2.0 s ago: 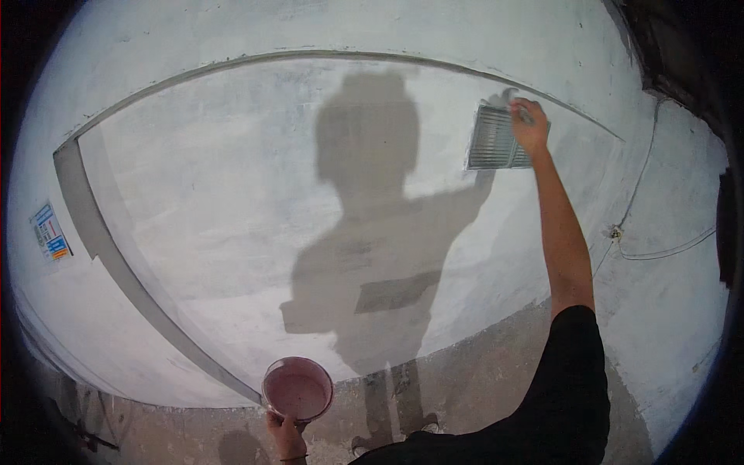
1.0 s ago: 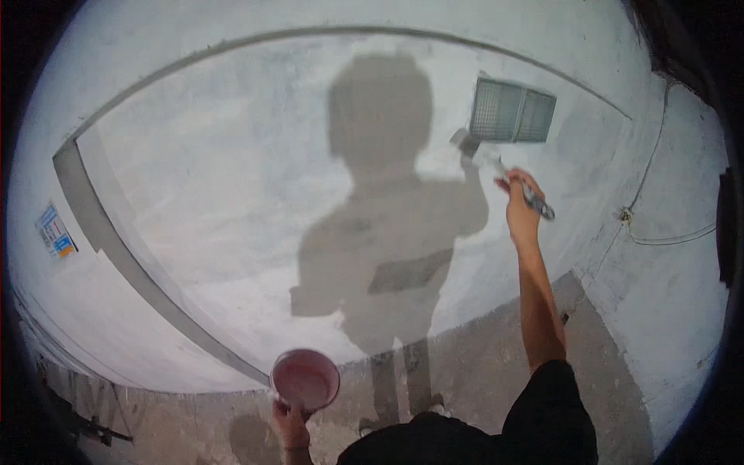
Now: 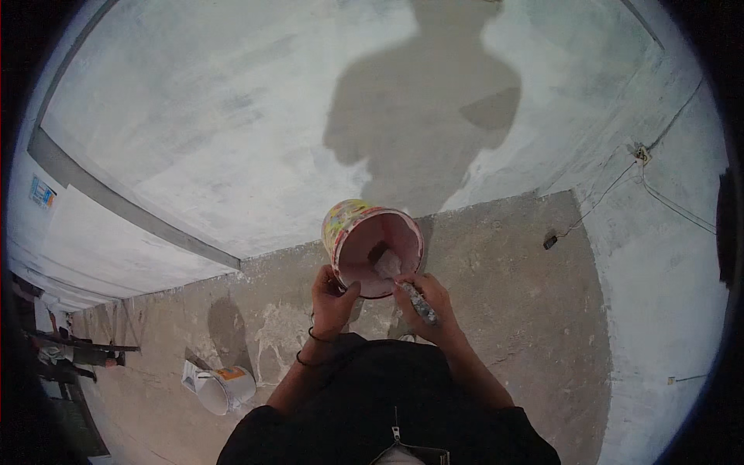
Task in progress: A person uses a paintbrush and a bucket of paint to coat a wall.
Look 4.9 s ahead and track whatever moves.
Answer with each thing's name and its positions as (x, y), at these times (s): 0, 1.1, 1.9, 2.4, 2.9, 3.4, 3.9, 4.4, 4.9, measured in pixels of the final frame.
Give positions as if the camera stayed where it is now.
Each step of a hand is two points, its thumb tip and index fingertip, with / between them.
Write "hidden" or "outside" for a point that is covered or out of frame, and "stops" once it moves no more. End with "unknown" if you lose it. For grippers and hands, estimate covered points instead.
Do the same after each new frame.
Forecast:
small pink paint bucket with colorful patterned exterior: (372, 248) (443, 197) (435, 193) (378, 223) (321, 237) (280, 262) (274, 276) (274, 273) (300, 257)
paintbrush with paint-stained white handle: (403, 282) (475, 223) (517, 111) (478, 35) (391, 31) (380, 37) (453, 42) (334, 57) (477, 50)
left hand: (357, 283)/(346, 275) (426, 211)/(412, 213) (429, 217)/(422, 221) (373, 254)/(364, 255) (311, 266)/(304, 269) (282, 289)/(273, 291) (273, 307)/(264, 306) (273, 307)/(264, 303) (299, 289)/(290, 291)
right hand: (401, 289)/(402, 280) (484, 225)/(472, 219) (539, 116)/(525, 114) (468, 44)/(469, 38) (392, 50)/(389, 44) (376, 44)/(377, 41) (446, 56)/(446, 52) (328, 75)/(326, 69) (476, 63)/(475, 58)

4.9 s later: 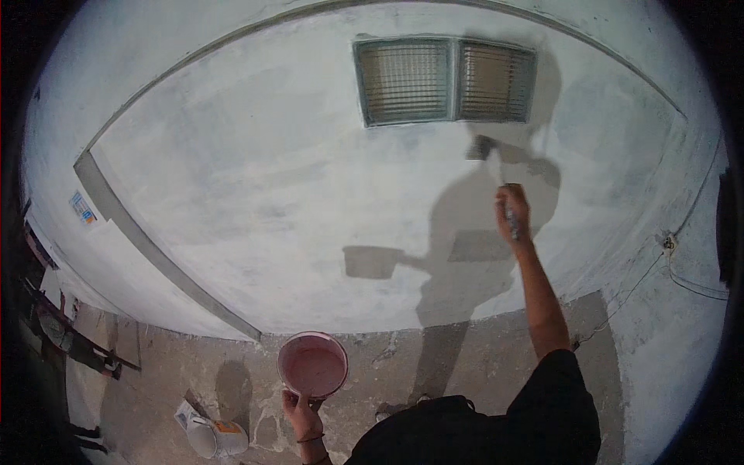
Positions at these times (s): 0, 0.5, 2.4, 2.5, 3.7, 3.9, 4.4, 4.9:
small pink paint bucket with colorful patterned exterior: (313, 365) (342, 336) (236, 333) (235, 333) (228, 337) (248, 331) (391, 321) (438, 330)
paintbrush with paint-stained white handle: (501, 185) (523, 182) (300, 223) (283, 229) (338, 246) (400, 268) (438, 355) (453, 360)
left hand: (306, 391)/(298, 390) (331, 361)/(323, 354) (227, 354)/(221, 354) (227, 353)/(221, 352) (222, 360)/(215, 352) (239, 350)/(233, 343) (372, 343)/(360, 339) (415, 352)/(408, 345)
right hand: (499, 199)/(499, 194) (519, 194)/(519, 189) (302, 240)/(296, 234) (284, 246)/(278, 240) (340, 258)/(337, 256) (397, 275)/(397, 274) (442, 359)/(435, 359) (454, 362)/(454, 357)

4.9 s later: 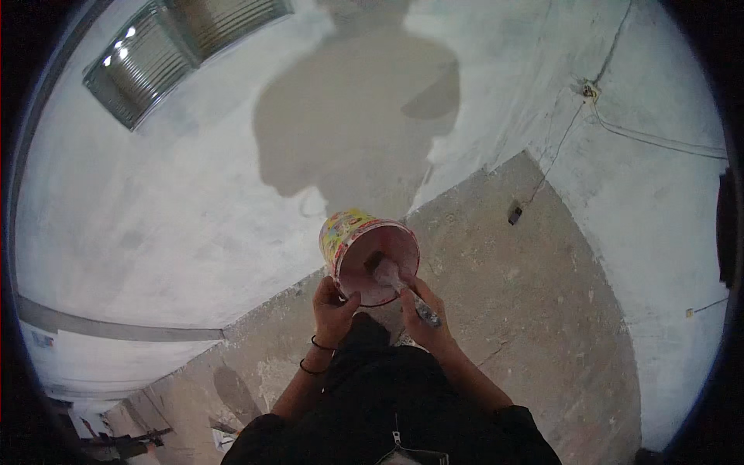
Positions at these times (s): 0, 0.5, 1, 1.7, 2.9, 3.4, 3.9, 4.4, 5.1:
small pink paint bucket with colorful patterned exterior: (371, 257) (381, 246) (390, 256) (387, 267) (291, 314) (284, 323) (284, 319) (271, 332) (272, 334)
paintbrush with paint-stained white handle: (402, 287) (410, 284) (427, 288) (450, 248) (293, 23) (193, 107) (245, 213) (412, 38) (383, 14)
left hand: (357, 293)/(346, 289) (362, 282)/(350, 276) (371, 276)/(358, 278) (380, 286)/(373, 296) (289, 337)/(283, 341) (284, 346)/(279, 350) (283, 343)/(278, 345) (273, 356)/(269, 359) (274, 358)/(270, 361)
right hand: (404, 291)/(403, 282) (411, 285)/(408, 275) (438, 285)/(426, 284) (468, 244)/(459, 251) (296, 35)/(282, 27) (206, 124)/(190, 119) (262, 222)/(248, 214) (404, 46)/(401, 36) (390, 26)/(380, 15)

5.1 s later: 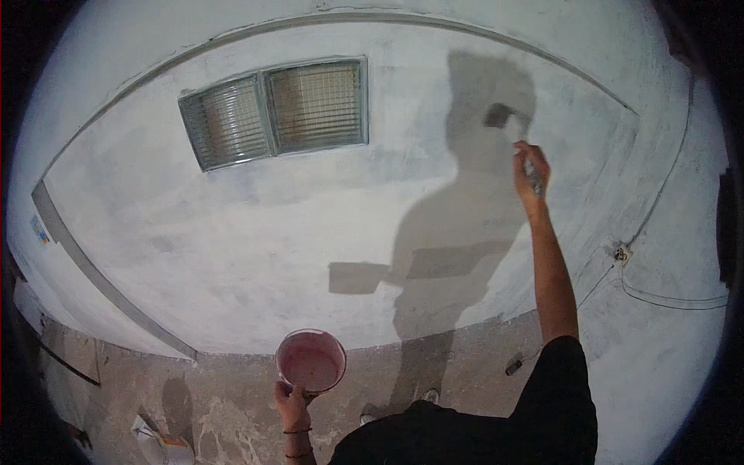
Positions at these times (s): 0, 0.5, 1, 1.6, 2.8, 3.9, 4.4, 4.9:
small pink paint bucket with colorful patterned exterior: (310, 362) (325, 352) (291, 372) (332, 347) (477, 297) (476, 299) (500, 289) (505, 288)
paintbrush with paint-stained white handle: (520, 145) (418, 160) (548, 130) (442, 75) (566, 189) (595, 201) (571, 216) (541, 290)
left hand: (300, 385)/(293, 386) (313, 373)/(305, 372) (284, 394)/(275, 389) (317, 372)/(308, 359) (468, 314)/(462, 313) (472, 317)/(463, 317) (495, 303)/(488, 304) (504, 311)/(499, 309)
right hand: (521, 154)/(518, 145) (410, 174)/(406, 162) (547, 133)/(548, 126) (441, 82)/(434, 74) (566, 201)/(567, 194) (593, 208)/(595, 202) (571, 216)/(570, 213) (541, 289)/(536, 292)

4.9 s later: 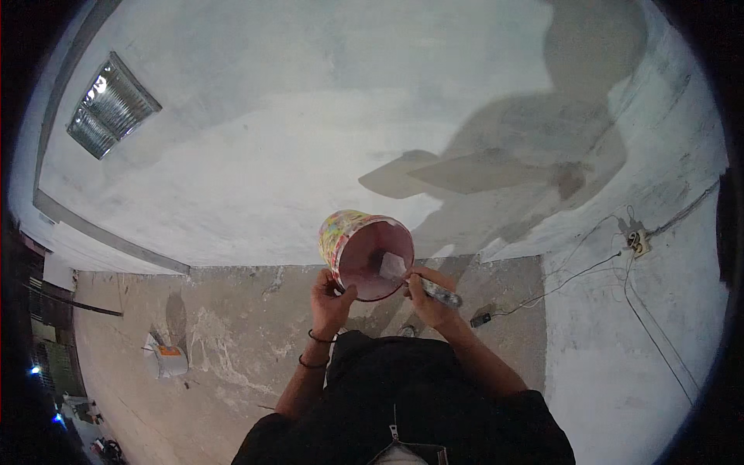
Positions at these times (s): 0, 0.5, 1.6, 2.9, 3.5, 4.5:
small pink paint bucket with colorful patterned exterior: (367, 255) (367, 260) (390, 275) (436, 261) (437, 262) (442, 255)
paintbrush with paint-stained white handle: (415, 279) (402, 283) (431, 308) (580, 172) (587, 203) (575, 200)
left hand: (354, 286)/(341, 284) (354, 292)/(341, 289) (369, 296)/(357, 299) (416, 286)/(412, 276) (418, 286)/(414, 277) (424, 281)/(421, 276)
right hand: (411, 277)/(407, 277) (396, 281)/(393, 276) (440, 314)/(429, 308) (571, 179)/(572, 172) (589, 206)/(587, 198) (577, 207)/(574, 198)

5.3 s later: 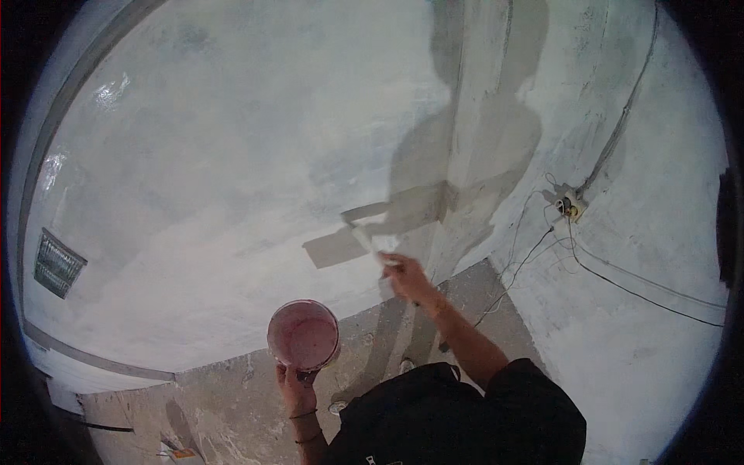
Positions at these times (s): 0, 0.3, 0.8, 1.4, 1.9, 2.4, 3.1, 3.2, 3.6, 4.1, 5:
small pink paint bucket with colorful patterned exterior: (303, 336) (309, 335) (305, 347) (290, 342) (247, 373) (262, 349) (328, 324) (329, 325) (330, 320) (333, 313) (324, 324)
paintbrush with paint-stained white handle: (379, 256) (452, 218) (348, 251) (456, 213) (385, 217) (364, 225) (350, 233) (342, 238) (468, 172) (447, 167) (487, 134)
left hand: (294, 363)/(288, 354) (297, 361)/(293, 354) (301, 375)/(294, 369) (283, 369)/(278, 360) (244, 399)/(240, 390) (253, 373)/(248, 364) (313, 354)/(308, 345) (316, 353)/(311, 343) (317, 348)/(312, 340) (316, 343)/(314, 339) (315, 351)/(308, 343)
right hand: (389, 265)/(385, 253) (452, 229)/(454, 219) (351, 267)/(349, 256) (453, 222)/(455, 210) (379, 227)/(386, 213) (375, 250)/(368, 236) (368, 237)/(362, 223) (360, 243)/(351, 230) (463, 189)/(463, 172) (444, 180)/(438, 169) (484, 145)/(480, 134)

